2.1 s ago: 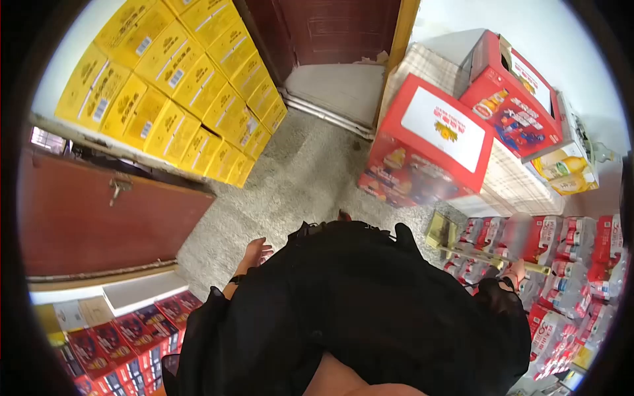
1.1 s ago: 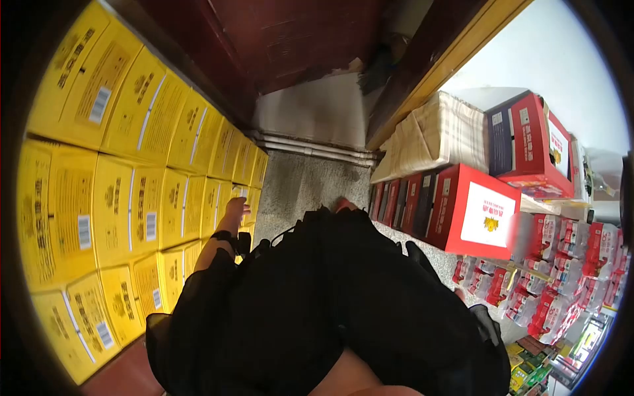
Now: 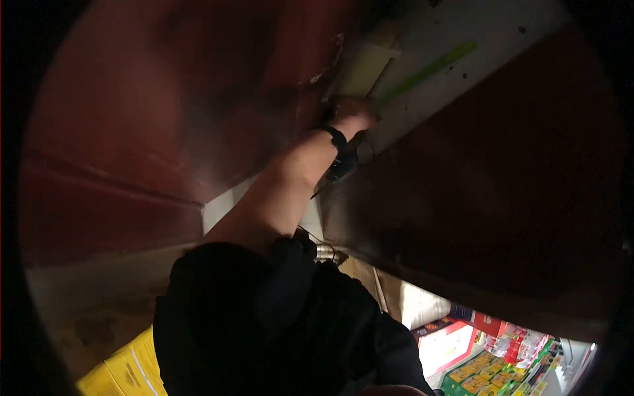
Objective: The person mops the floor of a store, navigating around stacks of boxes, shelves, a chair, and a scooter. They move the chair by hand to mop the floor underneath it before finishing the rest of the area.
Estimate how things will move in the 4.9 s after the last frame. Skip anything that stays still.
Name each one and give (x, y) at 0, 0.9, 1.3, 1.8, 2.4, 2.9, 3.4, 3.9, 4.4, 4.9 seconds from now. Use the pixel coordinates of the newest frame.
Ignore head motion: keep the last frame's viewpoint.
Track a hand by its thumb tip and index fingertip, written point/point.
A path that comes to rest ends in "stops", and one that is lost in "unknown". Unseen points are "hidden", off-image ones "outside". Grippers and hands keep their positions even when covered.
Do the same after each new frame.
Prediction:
string mop with green handle: (388, 96) (435, 77) (369, 88) (346, 243) outside outside outside outside outside outside
left hand: (372, 118)/(369, 105) (434, 82)/(430, 74) (408, 63)/(403, 57) (405, 135)/(395, 130) outside outside outside outside outside outside
right hand: (385, 306)/(387, 304) (365, 285)/(365, 285) (363, 287)/(364, 287) (363, 322)/(363, 320) (358, 348)/(356, 345) (348, 389)/(346, 382) outside outside outside outside

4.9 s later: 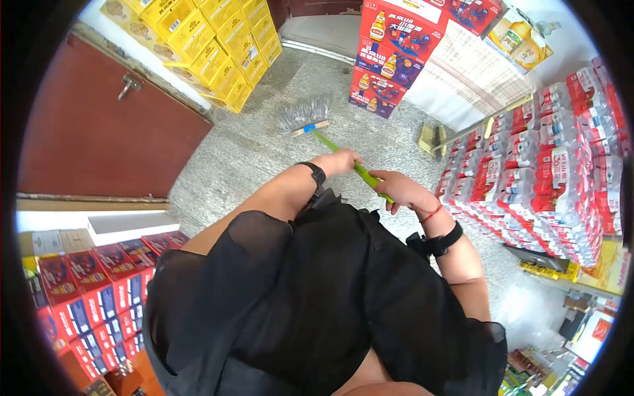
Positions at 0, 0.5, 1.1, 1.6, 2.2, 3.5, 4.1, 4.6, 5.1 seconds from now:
string mop with green handle: (334, 148) (323, 146) (286, 85) (295, 83) (384, 150) (342, 102) (417, 200) (388, 199) (271, 158)
left hand: (350, 169)/(357, 165) (352, 160)/(345, 166) (318, 98)/(318, 104) (324, 92)/(322, 98) (413, 159)/(407, 169) (369, 117)/(352, 117) (450, 210)/(432, 208) (419, 196)/(408, 196) (299, 157)/(287, 155)
right hand: (378, 189)/(370, 174) (364, 194)/(359, 174) (314, 104)/(315, 93) (329, 105)/(327, 99) (444, 190)/(438, 174) (380, 132)/(377, 119) (479, 241)/(470, 224) (455, 233)/(445, 216) (310, 183)/(303, 168)

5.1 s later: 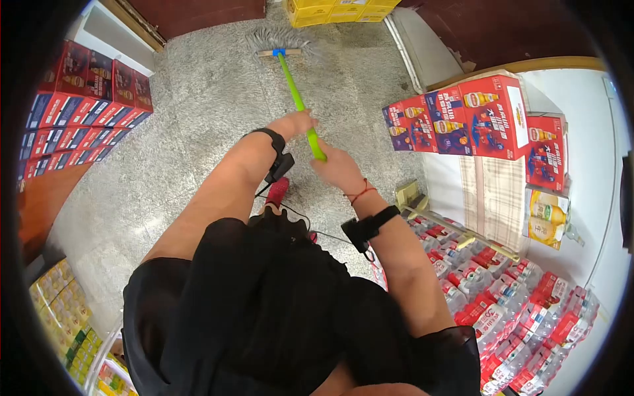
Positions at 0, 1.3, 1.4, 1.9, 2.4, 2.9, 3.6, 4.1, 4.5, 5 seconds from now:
string mop with green handle: (297, 99) (358, 309) (359, 302) (365, 247) (335, 283) (282, 313) (176, 216) (146, 148) (156, 95) (138, 111)
left hand: (319, 122)/(309, 108) (360, 334)/(350, 319) (361, 324)/(350, 311) (360, 269)/(359, 254) (336, 304)/(334, 289) (307, 329)/(299, 316) (205, 245)/(218, 248) (159, 197)/(171, 202) (157, 152)/(162, 156) (116, 185)/(117, 195)
right hand: (314, 163)/(319, 141) (350, 370)/(360, 358) (351, 365)/(361, 352) (341, 309)/(357, 295) (321, 351)/(334, 334) (311, 376)/(313, 361) (202, 265)/(203, 247) (155, 218)/(165, 194) (157, 143)/(161, 142) (133, 162)/(144, 163)

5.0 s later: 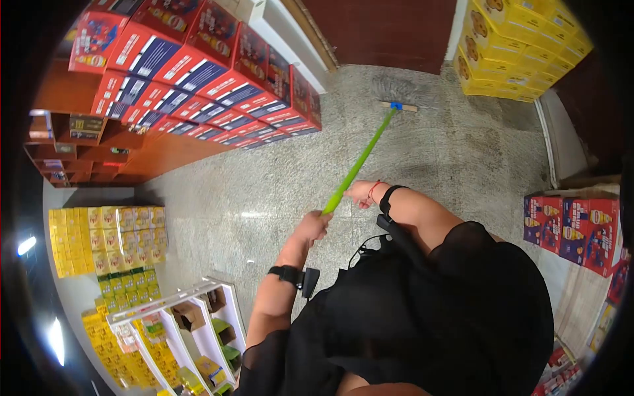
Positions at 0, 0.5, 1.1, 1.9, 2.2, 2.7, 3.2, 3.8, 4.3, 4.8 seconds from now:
string mop with green handle: (368, 150) (328, 251) (319, 188) (308, 167) (301, 246) (296, 286) (269, 222) (286, 277) (285, 318) (238, 241)
left hand: (333, 215)/(328, 222) (291, 326)/(293, 326) (296, 251)/(297, 256) (291, 233)/(293, 239) (291, 318)/(293, 322) (295, 358)/(297, 360) (265, 279)/(268, 283) (296, 345)/(298, 346) (303, 373)/(307, 373) (249, 275)/(253, 276)
right hand: (343, 193)/(350, 197) (307, 290)/(321, 287) (309, 219)/(315, 222) (299, 211)/(309, 211) (295, 289)/(304, 284) (299, 325)/(302, 320) (274, 254)/(275, 242) (292, 313)/(297, 306) (298, 344)/(305, 339) (249, 258)/(253, 256)

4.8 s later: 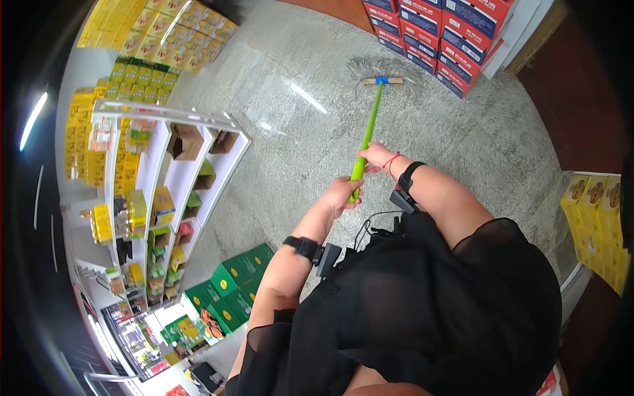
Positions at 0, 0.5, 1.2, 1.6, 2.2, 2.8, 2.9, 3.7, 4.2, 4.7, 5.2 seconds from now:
string mop with green handle: (369, 130) (354, 113) (306, 195) (314, 111) (347, 61) (313, 32) (305, 25) (323, 35) (336, 52) (308, 18) (286, 3)
left hand: (361, 182)/(361, 185) (338, 170)/(336, 175) (287, 276)/(290, 277) (310, 150)/(315, 157) (379, 76)/(387, 88) (346, 37)/(349, 45) (337, 32)/(342, 40) (353, 39)/(356, 50) (374, 62)/(368, 76) (336, 22)/(337, 32) (306, 7)/(307, 13)
right hand: (356, 154)/(359, 154) (338, 150)/(344, 155) (292, 239)/(306, 240) (311, 140)/(319, 143) (374, 90)/(379, 79) (339, 46)/(340, 38) (320, 33)/(321, 26) (350, 41)/(354, 31) (369, 63)/(376, 53) (323, 18)/(327, 12) (292, 2)/outside

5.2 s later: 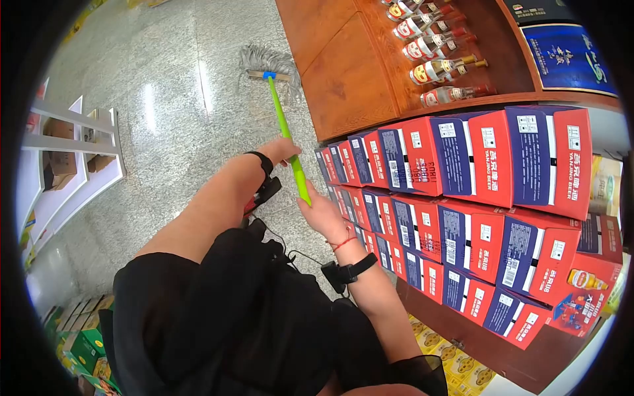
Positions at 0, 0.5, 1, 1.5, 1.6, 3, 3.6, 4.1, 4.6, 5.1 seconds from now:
string mop with green handle: (285, 130) (285, 209) (282, 211) (257, 70) (257, 57) (239, 109) outside (246, 4) (242, 41) (240, 19)
left hand: (300, 151)/(291, 156) (312, 232)/(299, 232) (315, 239)/(300, 235) (279, 96)/(270, 106) (278, 83)/(270, 93) (272, 136)/(254, 152) (266, 17)/(259, 27) (264, 27)/(257, 36) (268, 72)/(254, 85) (260, 43)/(250, 57)
right hand: (301, 201)/(308, 180) (322, 296)/(327, 271) (330, 300)/(333, 278) (271, 124)/(279, 108) (270, 105)/(279, 92) (275, 190)/(282, 162) (254, 18)/(263, 11) (250, 27)/(260, 17) (263, 80)/(272, 66) (254, 47)/(263, 35)

